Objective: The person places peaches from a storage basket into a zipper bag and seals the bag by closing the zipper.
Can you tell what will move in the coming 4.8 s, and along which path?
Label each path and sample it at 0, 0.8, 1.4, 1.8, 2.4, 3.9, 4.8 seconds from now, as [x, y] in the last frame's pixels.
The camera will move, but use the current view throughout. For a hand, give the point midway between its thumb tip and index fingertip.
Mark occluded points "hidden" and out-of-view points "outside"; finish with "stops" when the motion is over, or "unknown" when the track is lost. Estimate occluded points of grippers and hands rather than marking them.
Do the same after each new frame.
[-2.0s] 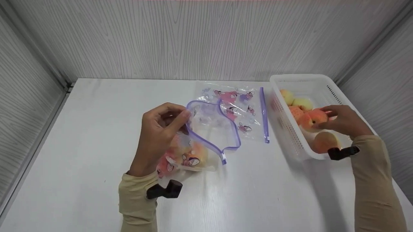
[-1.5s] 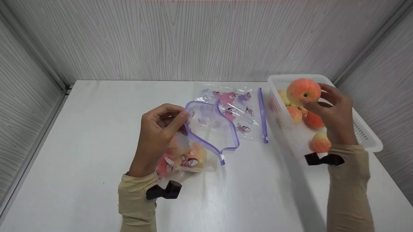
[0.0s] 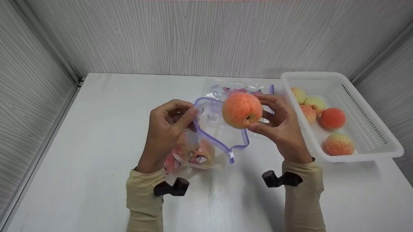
red-orange peach: [242, 110] [212, 155] stops
speckled red and yellow peach: [339, 145] [339, 145] [339, 145] [339, 145] [339, 146] [335, 94] [279, 101]
right hand: [249, 108] [286, 99] [341, 96] [335, 122] [330, 135] [331, 91] [278, 99]

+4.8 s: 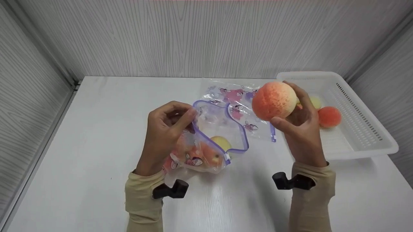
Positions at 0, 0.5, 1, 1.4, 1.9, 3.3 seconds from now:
speckled red and yellow peach: [274, 102] [247, 115] [241, 118] [236, 122] [234, 124] [211, 125]
right hand: [274, 99] [245, 114] [238, 117] [233, 121] [233, 121] [216, 151]

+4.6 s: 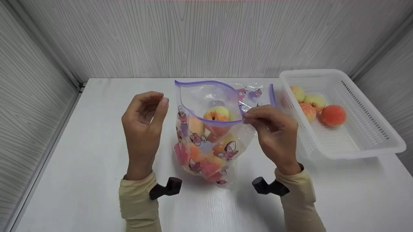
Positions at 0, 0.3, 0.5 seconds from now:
speckled red and yellow peach: [194, 127] [197, 134] [198, 136]
left hand: [163, 96] [169, 94] [172, 99]
right hand: [245, 115] [252, 115] [254, 111]

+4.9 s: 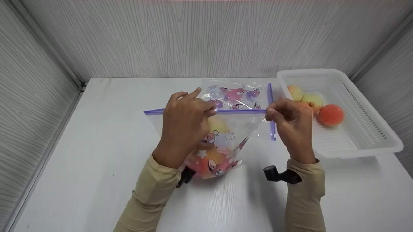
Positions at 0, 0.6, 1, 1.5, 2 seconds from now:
clear cartoon-print bag with purple zipper: [214, 142] [208, 143] [207, 142] stops
left hand: [210, 105] [172, 110] [157, 112] [152, 112] [167, 120]
right hand: [265, 108] [265, 107] [265, 106] [263, 107] [245, 117]

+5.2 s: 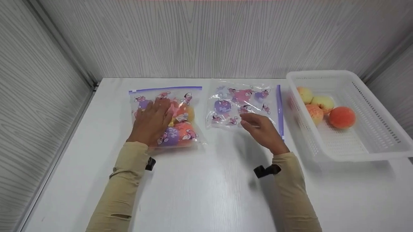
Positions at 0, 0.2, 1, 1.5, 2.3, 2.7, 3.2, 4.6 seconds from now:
clear cartoon-print bag with purple zipper: [244, 108] [244, 108] [244, 124] [242, 128] [241, 130] [241, 131] [239, 130] [228, 139]
left hand: [169, 103] [171, 104] [235, 137] [243, 150] [242, 151] [241, 151] [247, 138] [242, 119]
right hand: [238, 116] [249, 119] [253, 146] [258, 131] [280, 120] [276, 120] [266, 117] [247, 115]

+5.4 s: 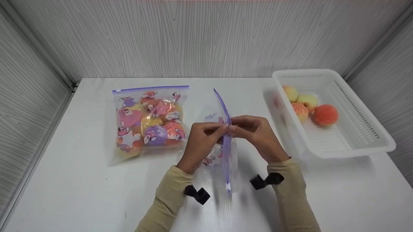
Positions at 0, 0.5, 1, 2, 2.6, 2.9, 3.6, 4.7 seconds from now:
speckled yellow and orange peach: [299, 112] [299, 112] [299, 112] [299, 112] [299, 111] [301, 113] [309, 115] [241, 113]
left hand: [226, 123] [210, 122] [186, 120] [216, 123] stops
right hand: [227, 122] [246, 122] [257, 124] [304, 95] [297, 101] [295, 114] [304, 112] [247, 110]

